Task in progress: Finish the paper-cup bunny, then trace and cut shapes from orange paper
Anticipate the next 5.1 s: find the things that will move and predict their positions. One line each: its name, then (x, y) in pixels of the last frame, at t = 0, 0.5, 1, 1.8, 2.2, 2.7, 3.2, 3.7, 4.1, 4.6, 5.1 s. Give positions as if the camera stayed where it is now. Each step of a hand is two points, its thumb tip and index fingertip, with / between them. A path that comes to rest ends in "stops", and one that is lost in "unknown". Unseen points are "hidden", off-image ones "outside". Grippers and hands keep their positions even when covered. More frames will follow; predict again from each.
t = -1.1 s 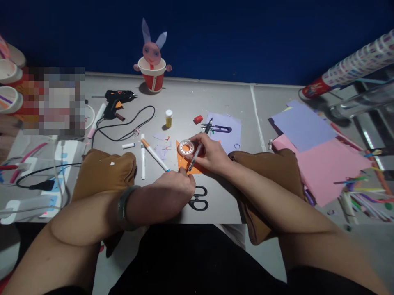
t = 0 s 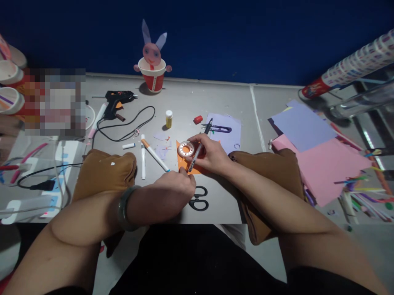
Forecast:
black pen: (200, 146) (200, 146) (228, 132) (223, 132) (223, 132) (228, 129) (216, 139) (212, 143) (213, 143) (213, 143) (218, 139)
small clear tape roll: (186, 149) (187, 149) (209, 124) (206, 126) (208, 125) (209, 131) (201, 149) (200, 152) stops
orange paper sheet: (190, 160) (190, 160) (190, 160) (196, 158) (193, 156) (190, 151) (183, 147) stops
left hand: (180, 188)/(186, 184) (181, 187)/(185, 184) (181, 192)/(185, 184) (200, 193)/(199, 163) (199, 187)/(195, 160) (194, 188)/(197, 165) (184, 182)/(179, 172) (178, 182)/(176, 172) stops
right hand: (187, 158)/(190, 145) (186, 156)/(191, 144) (209, 128)/(220, 121) (205, 130)/(215, 122) (208, 129)/(216, 121) (205, 139)/(215, 120) (201, 156)/(202, 141) (201, 158)/(200, 148) (201, 158)/(199, 148) (201, 158)/(199, 149) (205, 150)/(206, 140)

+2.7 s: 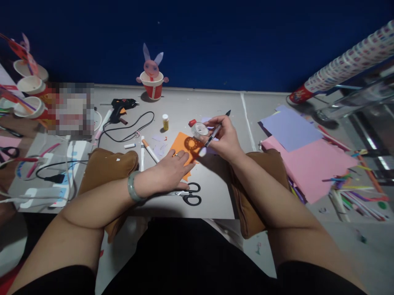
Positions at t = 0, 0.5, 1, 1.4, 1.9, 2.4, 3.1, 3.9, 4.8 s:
black pen: (217, 129) (207, 138) (205, 143) (205, 142) (205, 142) (209, 139) (217, 133) (210, 139) (215, 134)
small clear tape roll: (201, 131) (194, 148) (193, 151) stops
orange paper sheet: (185, 151) (178, 147) stops
left hand: (188, 184)/(192, 163) (179, 177)/(175, 170) (173, 178)/(173, 169) (172, 178)/(173, 169) (173, 178)/(173, 168) (172, 178)/(172, 168) (169, 176)/(168, 170) stops
right hand: (196, 138)/(206, 122) (194, 153)/(195, 141) (194, 156)/(193, 147) (195, 156)/(193, 148) (195, 157)/(193, 148) (197, 149)/(199, 140) (204, 130)/(214, 126) (200, 147)/(206, 140) (203, 133)/(211, 130)

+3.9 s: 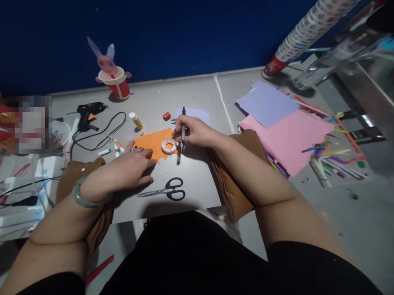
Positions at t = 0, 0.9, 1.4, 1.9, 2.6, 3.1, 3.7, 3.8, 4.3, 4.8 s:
black pen: (183, 130) (188, 124) (188, 122) (187, 121) (189, 123) (186, 126) (178, 134) stops
left hand: (151, 175)/(149, 171) (152, 174)/(149, 170) (158, 171)/(162, 150) (160, 170)/(160, 149) (162, 177)/(170, 152) (161, 176)/(171, 151) stops
right hand: (175, 141)/(179, 132) (176, 126)/(183, 121) unknown

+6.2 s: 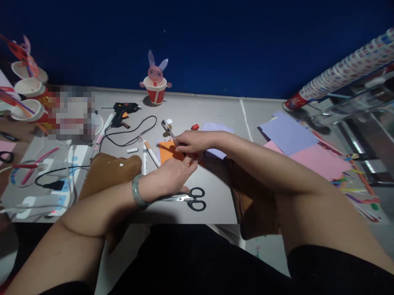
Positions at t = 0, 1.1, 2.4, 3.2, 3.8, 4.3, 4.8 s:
black pen: (171, 134) (189, 123) (226, 152) (219, 177) (211, 190) (192, 196) (185, 188)
left hand: (187, 188)/(196, 160) (185, 190)/(196, 161) (184, 188)/(196, 161) (184, 189)/(196, 161) (184, 188)/(196, 163) (186, 184)/(195, 164) (181, 181)/(197, 163)
right hand: (177, 150)/(182, 151) (184, 138)/(189, 139) (209, 152)/(214, 156) (203, 169)/(207, 176) (202, 181)/(200, 182) (190, 182)/(186, 177) (185, 174)/(182, 172)

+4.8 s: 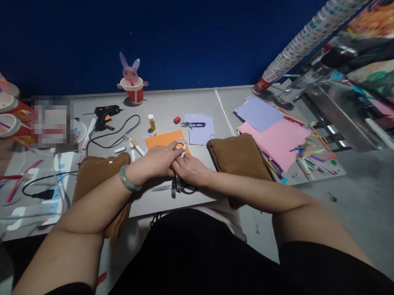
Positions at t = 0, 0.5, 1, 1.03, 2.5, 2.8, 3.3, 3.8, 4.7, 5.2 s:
black pen: (176, 176) (189, 175) (201, 168) (201, 168) (187, 133) (223, 115) (226, 114) (222, 116) (191, 136) (190, 137)
small clear tape roll: (181, 145) (181, 145) (182, 145) (182, 145) (179, 143) (203, 115) (206, 113) (205, 115) (182, 142) (180, 144)
left hand: (172, 170)/(184, 152) (174, 173)/(183, 153) (173, 174)/(184, 152) (173, 174)/(184, 152) (168, 145)/(170, 140) (166, 146)/(167, 144) (166, 149)/(166, 146) (165, 149)/(165, 146) (165, 152)/(163, 156) (165, 152)/(163, 156)
right hand: (174, 163)/(172, 163) (183, 167)/(184, 167) (195, 161)/(193, 164) (195, 160)/(193, 163) (179, 144)/(181, 136) (205, 108)/(211, 111) (212, 103)/(213, 110) (206, 110)/(210, 111) (180, 149)/(185, 137) (179, 150)/(184, 138)

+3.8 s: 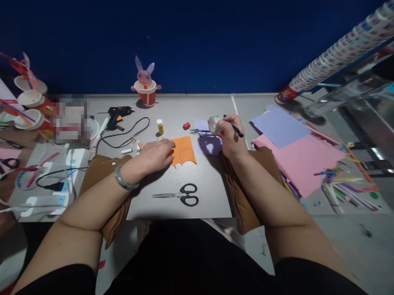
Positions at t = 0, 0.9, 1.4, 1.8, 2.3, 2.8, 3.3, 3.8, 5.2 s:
black pen: (235, 128) (199, 146) (197, 147) (197, 146) (198, 146) (198, 146) (237, 132) (206, 178) (200, 175)
small clear tape roll: (215, 125) (188, 151) stops
left hand: (170, 155)/(171, 152) (170, 158)/(167, 161) (169, 159)/(167, 162) (168, 159)/(167, 162) (168, 159)/(167, 162) (171, 157)/(169, 160) (177, 160)/(190, 159) (178, 161)/(185, 163) (178, 162)/(186, 162)
right hand: (217, 119)/(222, 120) (185, 158)/(192, 145) (184, 159)/(190, 147) (185, 160)/(190, 147) (185, 160)/(189, 147) (186, 161)/(188, 145) (229, 125)/(217, 110) (196, 171)/(195, 175) (193, 171)/(193, 176)

